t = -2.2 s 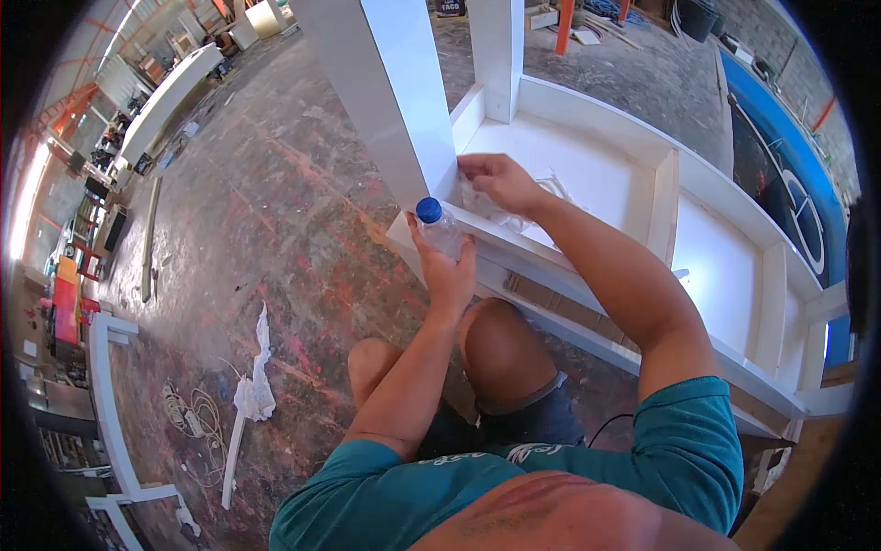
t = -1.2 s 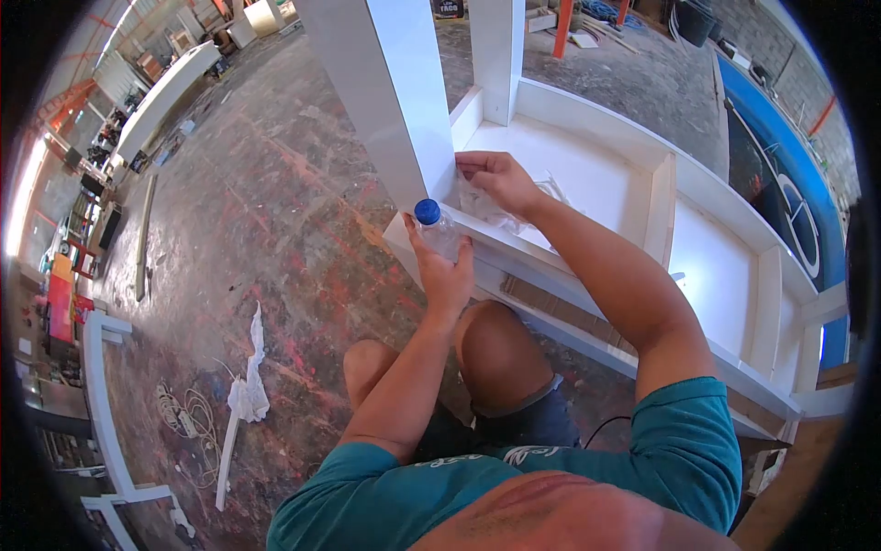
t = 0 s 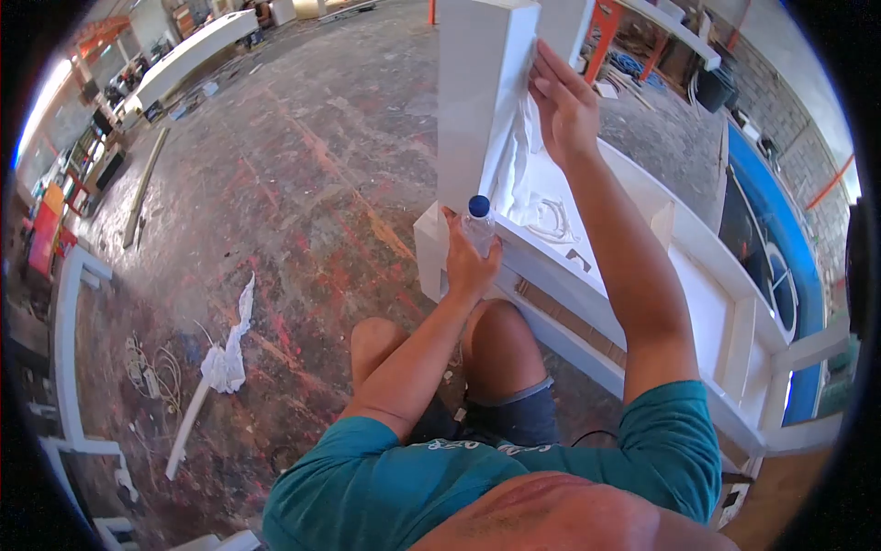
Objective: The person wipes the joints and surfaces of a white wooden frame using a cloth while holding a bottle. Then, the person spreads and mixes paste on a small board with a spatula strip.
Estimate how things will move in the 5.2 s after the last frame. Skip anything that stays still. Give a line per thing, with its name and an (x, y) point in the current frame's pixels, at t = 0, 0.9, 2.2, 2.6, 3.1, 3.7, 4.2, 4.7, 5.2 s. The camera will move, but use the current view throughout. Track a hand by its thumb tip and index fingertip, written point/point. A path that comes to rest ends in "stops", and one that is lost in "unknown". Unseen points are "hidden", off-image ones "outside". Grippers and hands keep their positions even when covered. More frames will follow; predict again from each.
white wiping cloth: (520, 152) (511, 188) (510, 201) (508, 205) (510, 201) (510, 194) stops
right hand: (541, 77)/(539, 42) (514, 156)/(513, 140) (513, 178)/(507, 168) (512, 186)/(504, 179) (513, 180)/(504, 172) (513, 170)/(503, 155) stops

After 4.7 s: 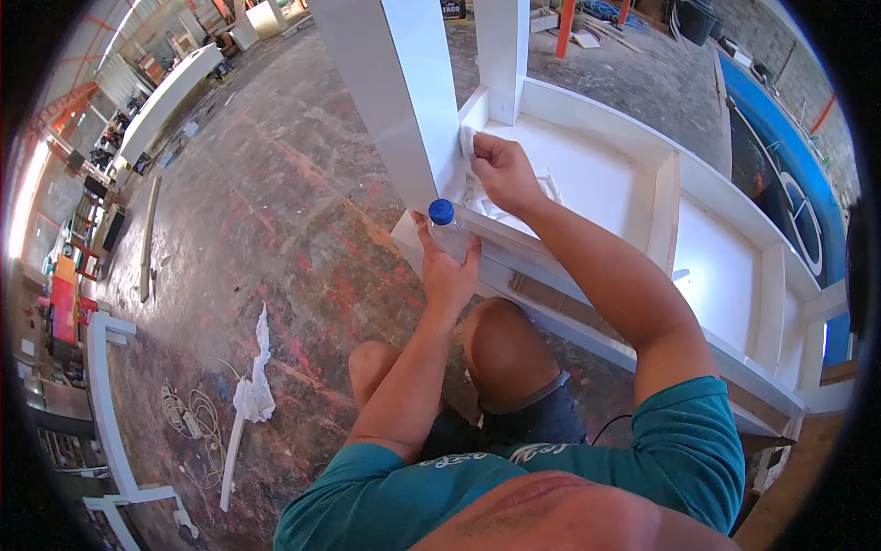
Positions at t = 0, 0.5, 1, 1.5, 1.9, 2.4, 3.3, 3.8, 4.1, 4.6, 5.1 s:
right hand: (471, 160)/(455, 148) (475, 160)/(457, 144) (473, 167)/(457, 156) (475, 166)/(456, 153) (479, 161)/(468, 156) (473, 168)/(466, 165) (476, 172)/(464, 167) (469, 168)/(460, 159) (470, 176)/(464, 171) (463, 168)/(458, 166) (469, 167)/(465, 164)

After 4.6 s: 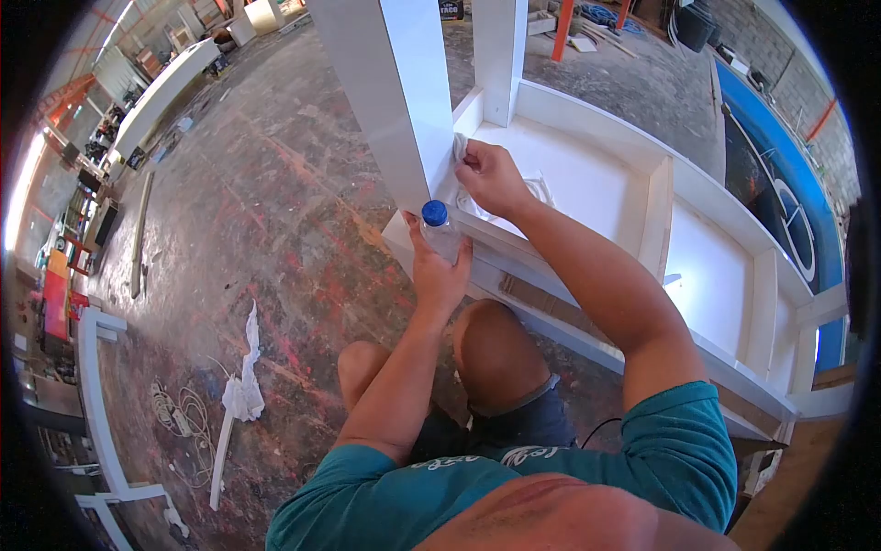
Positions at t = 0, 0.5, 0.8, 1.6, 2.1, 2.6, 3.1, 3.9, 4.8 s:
clear plastic bottle with blue cap: (442, 231) (441, 232) (441, 232) (442, 233) (441, 232) (442, 234) (442, 233) (442, 235) (412, 228)
left hand: (470, 238)/(404, 215) (467, 240)/(405, 213) (468, 239)/(402, 213) (468, 239)/(404, 213) (470, 240)/(405, 219) (468, 241)/(403, 215) (467, 241)/(404, 213) (468, 241)/(405, 213) (438, 231)/(405, 213)

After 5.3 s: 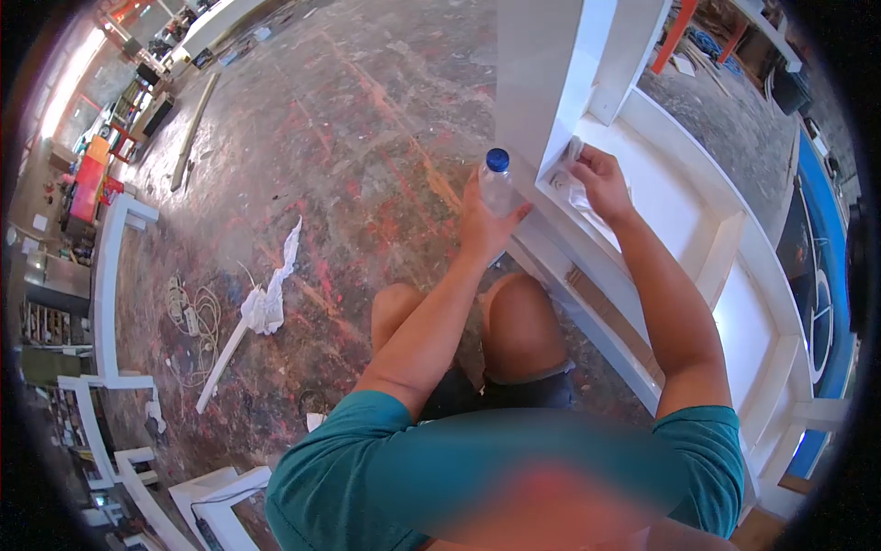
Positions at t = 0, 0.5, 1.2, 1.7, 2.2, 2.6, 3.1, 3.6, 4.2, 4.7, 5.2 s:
white wiping cloth: (569, 179) (571, 186) (569, 191) (570, 194) (569, 186) (575, 172) (569, 181) (575, 192) (577, 183) (580, 169) (594, 145)
left hand: (528, 208)/(483, 168) (480, 198)/(411, 169) unknown
right hand: (569, 166)/(557, 153) (558, 167)/(549, 162) (556, 170)/(551, 165) (554, 177)/(554, 173) (557, 176)/(556, 170) (568, 156)/(560, 147) (562, 170)/(556, 161) (568, 172)/(558, 165) (576, 161)/(566, 150) (575, 133)/(571, 125) (602, 7)/(592, 8)

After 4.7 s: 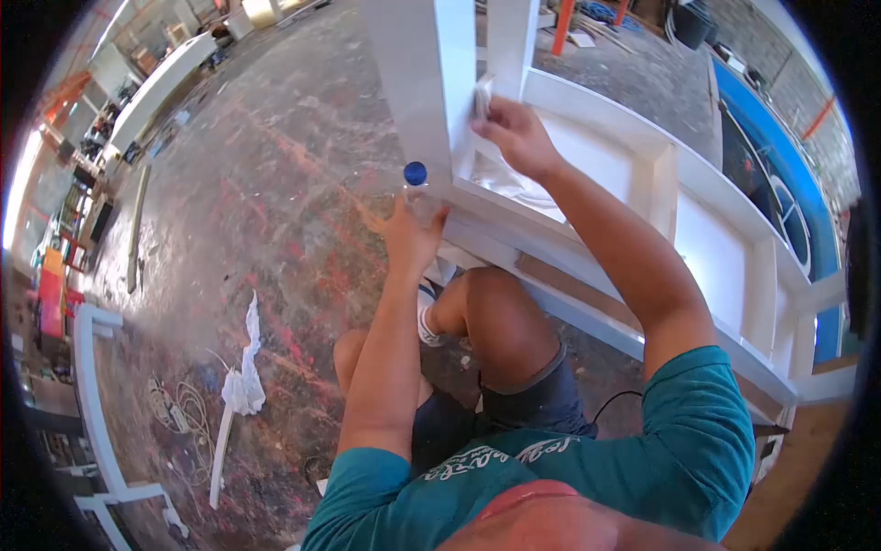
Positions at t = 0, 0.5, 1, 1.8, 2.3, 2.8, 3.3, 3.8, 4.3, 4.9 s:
white wiping cloth: (490, 154) (489, 122) (477, 135) (484, 167) (475, 169) (491, 179) (491, 177) (479, 169) (486, 165) (485, 165)
right hand: (474, 122)/(470, 117) outside (474, 55)/(474, 70) (483, 169)/(487, 168) (479, 153)/(487, 158) (478, 173)/(482, 175) (476, 150)/(476, 157) (479, 169)/(480, 170) (480, 168)/(482, 166) (478, 171)/(474, 169)

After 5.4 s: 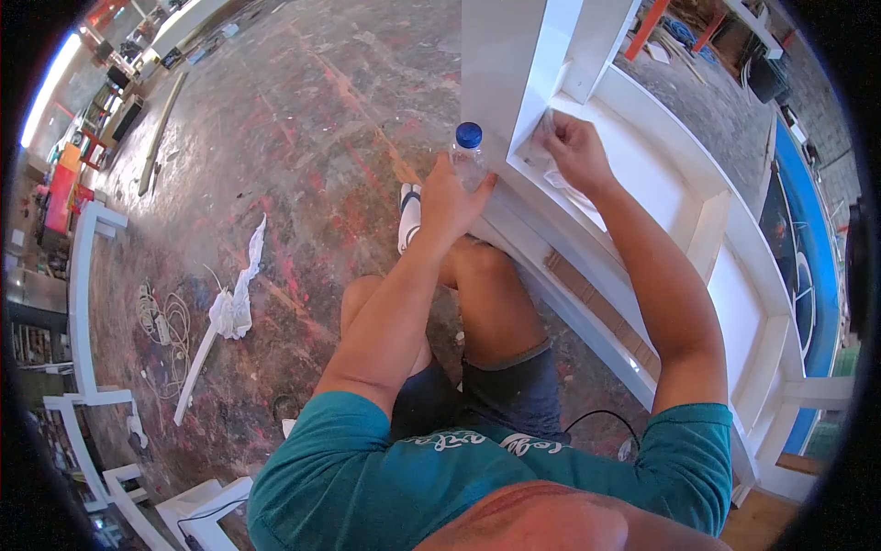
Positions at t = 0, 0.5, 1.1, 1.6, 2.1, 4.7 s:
left hand: (492, 176)/(457, 161) (493, 177)/(460, 158) (493, 178)/(460, 162) (507, 182)/(435, 131) (538, 467)/(567, 449) (514, 380)/(529, 369)
right hand: (537, 131)/(529, 126) (533, 147)/(528, 145) (540, 132)/(532, 129) stops

